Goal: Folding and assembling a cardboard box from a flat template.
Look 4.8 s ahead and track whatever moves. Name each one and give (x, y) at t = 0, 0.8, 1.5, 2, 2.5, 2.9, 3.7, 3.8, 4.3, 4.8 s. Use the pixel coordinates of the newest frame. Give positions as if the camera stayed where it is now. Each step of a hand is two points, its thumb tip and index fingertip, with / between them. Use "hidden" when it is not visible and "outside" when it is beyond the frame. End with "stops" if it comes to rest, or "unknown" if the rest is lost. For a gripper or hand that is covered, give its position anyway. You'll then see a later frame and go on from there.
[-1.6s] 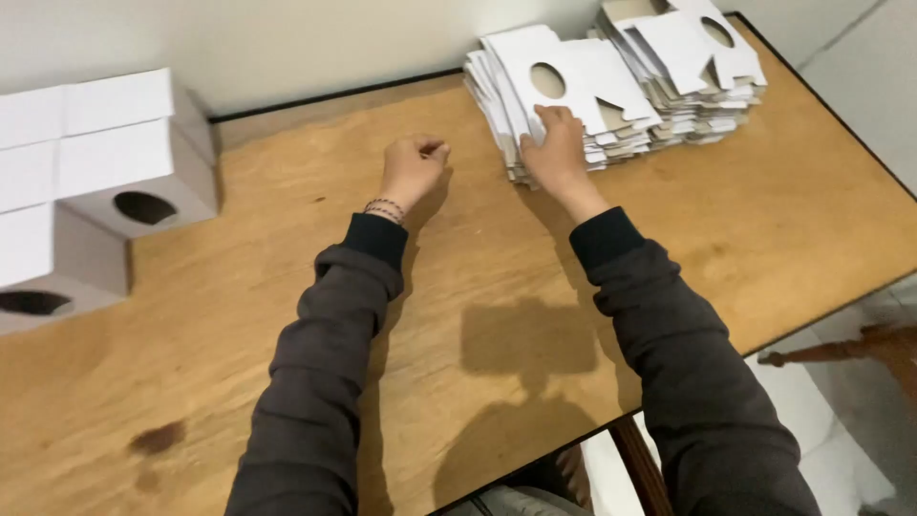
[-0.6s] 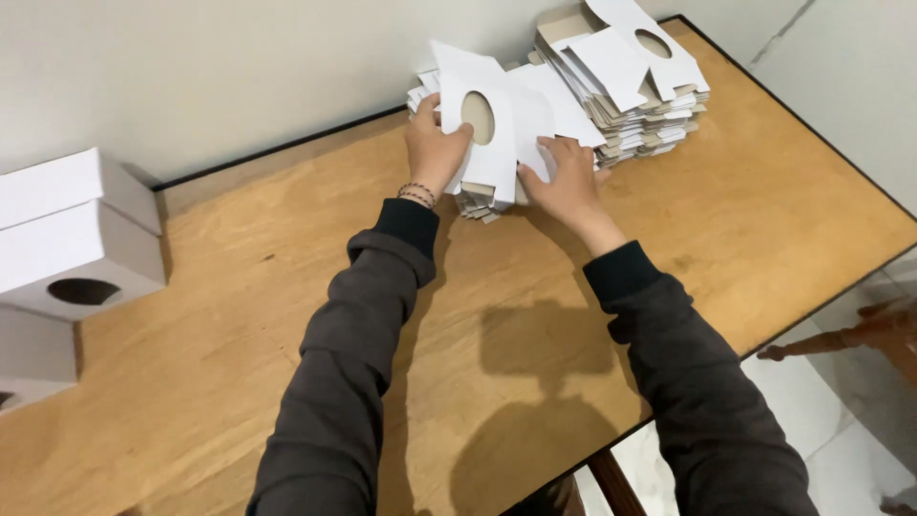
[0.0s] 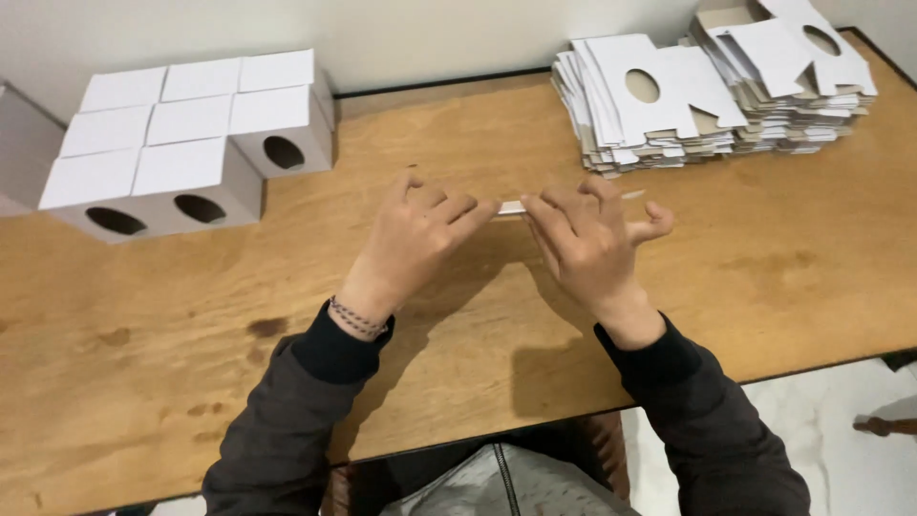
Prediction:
white cardboard box template with oval window: (513, 209) (529, 291) (509, 279) (518, 299) (535, 278) (535, 281) (531, 283) (531, 281) (525, 290) (499, 270)
left hand: (472, 208)/(488, 209) (482, 287)/(469, 297) (450, 258)/(454, 259) (459, 243)/(457, 253) (517, 340)/(522, 306) (513, 305)/(519, 298) (504, 294)/(486, 306) (503, 300)/(490, 302) (483, 289)/(472, 302) (417, 256)/(424, 256)
right hand: (533, 209)/(531, 206) (588, 264)/(590, 283) (576, 254)/(580, 244) (507, 343)/(529, 307) (522, 328)/(546, 292) (532, 311)/(538, 295) (568, 276)/(579, 300) (572, 277)/(570, 294) (576, 289)/(571, 304) (551, 307)/(570, 276)

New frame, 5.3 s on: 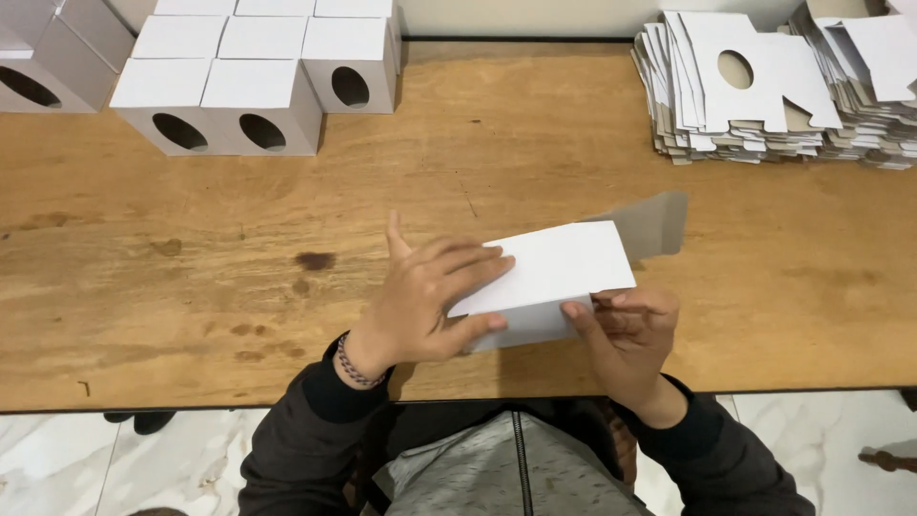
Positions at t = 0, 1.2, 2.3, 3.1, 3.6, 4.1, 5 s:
white cardboard box template with oval window: (537, 280) (544, 299) (517, 267) (531, 296) (543, 295) (549, 298) (534, 268)
left hand: (506, 323)/(508, 273) (503, 305)/(480, 309) (532, 322)/(530, 295) (514, 311)/(513, 306) (478, 278)/(485, 275) (494, 290)/(489, 283) (479, 275)/(439, 218)
right hand: (573, 305)/(614, 295) (585, 292)/(602, 319) (544, 331)/(537, 313) (626, 338)/(591, 324) (612, 283)/(618, 285) (585, 302)/(613, 269) (645, 267)/(656, 240)

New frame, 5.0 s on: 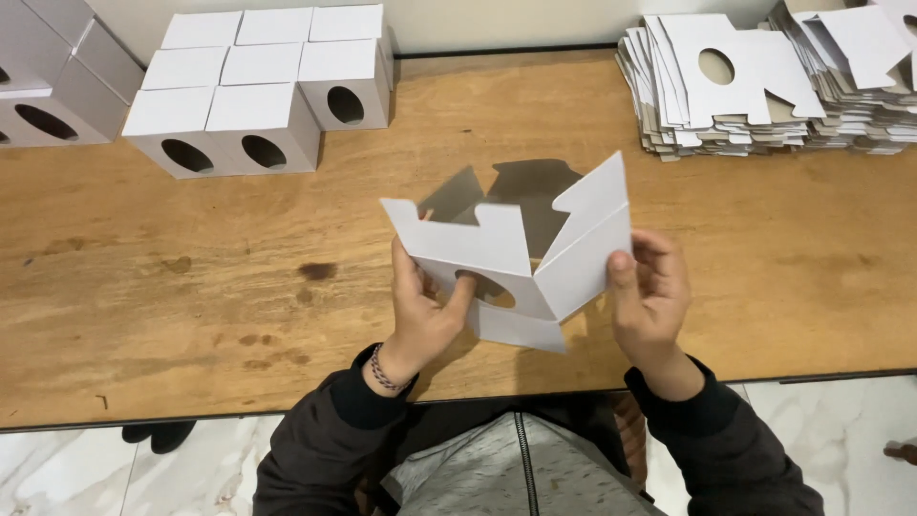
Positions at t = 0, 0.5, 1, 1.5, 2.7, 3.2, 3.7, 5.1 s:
white cardboard box template with oval window: (519, 261) (534, 264) (523, 273) (511, 278) (530, 280) (541, 284) (547, 289) (493, 285)
left hand: (467, 271)/(426, 218) (502, 298)/(459, 231) (491, 298)/(415, 191) (478, 303)/(436, 198) (512, 310)/(530, 295) (485, 299)/(483, 311) (492, 318)/(502, 329) (465, 312)/(476, 307)
right hand: (625, 255)/(634, 229) (545, 318)/(593, 214) (556, 300)/(565, 225) (585, 277)/(562, 301) (551, 304)/(540, 301) (562, 311)/(556, 303) (553, 324)/(537, 328) (554, 316)/(539, 307)

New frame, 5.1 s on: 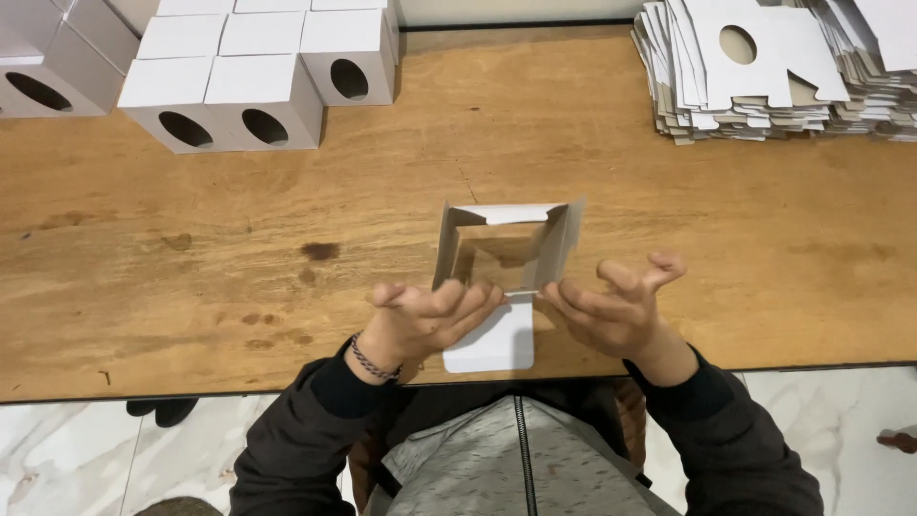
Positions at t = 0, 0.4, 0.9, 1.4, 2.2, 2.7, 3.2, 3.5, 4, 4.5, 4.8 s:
white cardboard box template with oval window: (504, 269) (508, 256) (505, 259) (504, 253) (533, 267) (530, 281) (522, 288) (522, 290) (537, 301) (539, 296) (542, 288)
left hand: (475, 296)/(486, 291) (464, 285)/(472, 282) (457, 295)/(466, 282) (470, 290)/(477, 278) (413, 322)/(427, 311) (478, 333)/(492, 260) (468, 287)/(463, 315) (482, 291)/(466, 323) (506, 297)/(490, 321) (524, 263)/(524, 235) (504, 269)/(503, 273)
right hand: (566, 302)/(550, 293) (566, 282)/(554, 272) (589, 286)/(575, 280) (556, 270)/(556, 264) (614, 239)/(606, 259) (583, 265)/(585, 274) (595, 273)/(633, 251) (585, 250)/(549, 241) (583, 271)/(562, 278) (577, 255)/(579, 262) (583, 256)/(583, 261)

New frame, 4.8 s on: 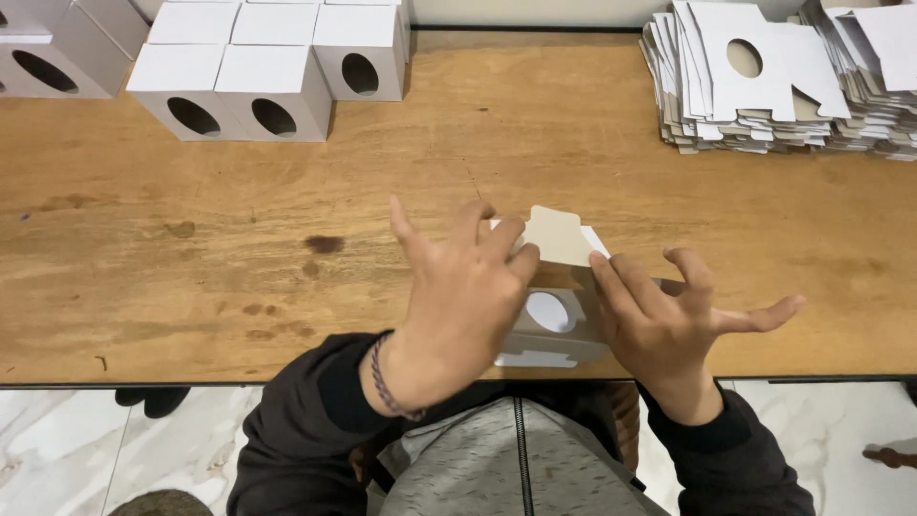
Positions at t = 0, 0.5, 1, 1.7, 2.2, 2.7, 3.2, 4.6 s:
white cardboard box template with oval window: (550, 287) (553, 274) (555, 266) (559, 291) (529, 293) (511, 288) (529, 294) (525, 269)
left hand: (515, 266)/(514, 270) (555, 268)/(556, 263) (512, 248)/(525, 233) (528, 267)/(537, 270) (481, 267)/(493, 266) (531, 285)/(545, 286) (486, 270)/(487, 288) (495, 298)/(490, 295)
right hand: (591, 257)/(591, 262) (588, 261)/(598, 259) (609, 275)/(601, 250) (591, 270)/(577, 259) (594, 259)/(586, 259) (592, 276)/(570, 275) (601, 247)/(576, 262) (559, 263)/(578, 232)

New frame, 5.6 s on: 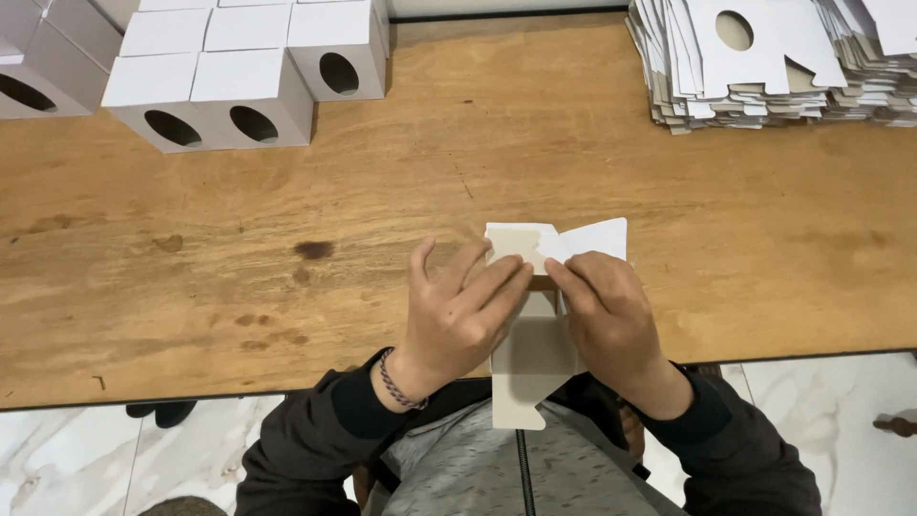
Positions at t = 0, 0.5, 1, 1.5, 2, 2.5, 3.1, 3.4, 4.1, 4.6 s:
white cardboard box template with oval window: (539, 301) (538, 305) (532, 298) (524, 305) (518, 303) (534, 285) (525, 263) (528, 255) (518, 257) (534, 265)
left hand: (517, 277)/(531, 269) (503, 283)/(515, 285) (501, 301)/(515, 299) (493, 286)/(481, 303) (516, 287)/(511, 300) (507, 281)/(492, 300) (496, 296)/(490, 301) (502, 292)/(510, 274) (472, 269)/(460, 298) (510, 310)/(503, 329)
right hand: (566, 276)/(552, 263) (572, 275)/(558, 269) (556, 292)/(531, 280) (554, 267)/(549, 281) (552, 284)/(542, 293) (582, 254)/(569, 257) (575, 249)/(579, 239) (594, 255)/(563, 258) (582, 238)/(590, 240) (586, 242)/(586, 234)

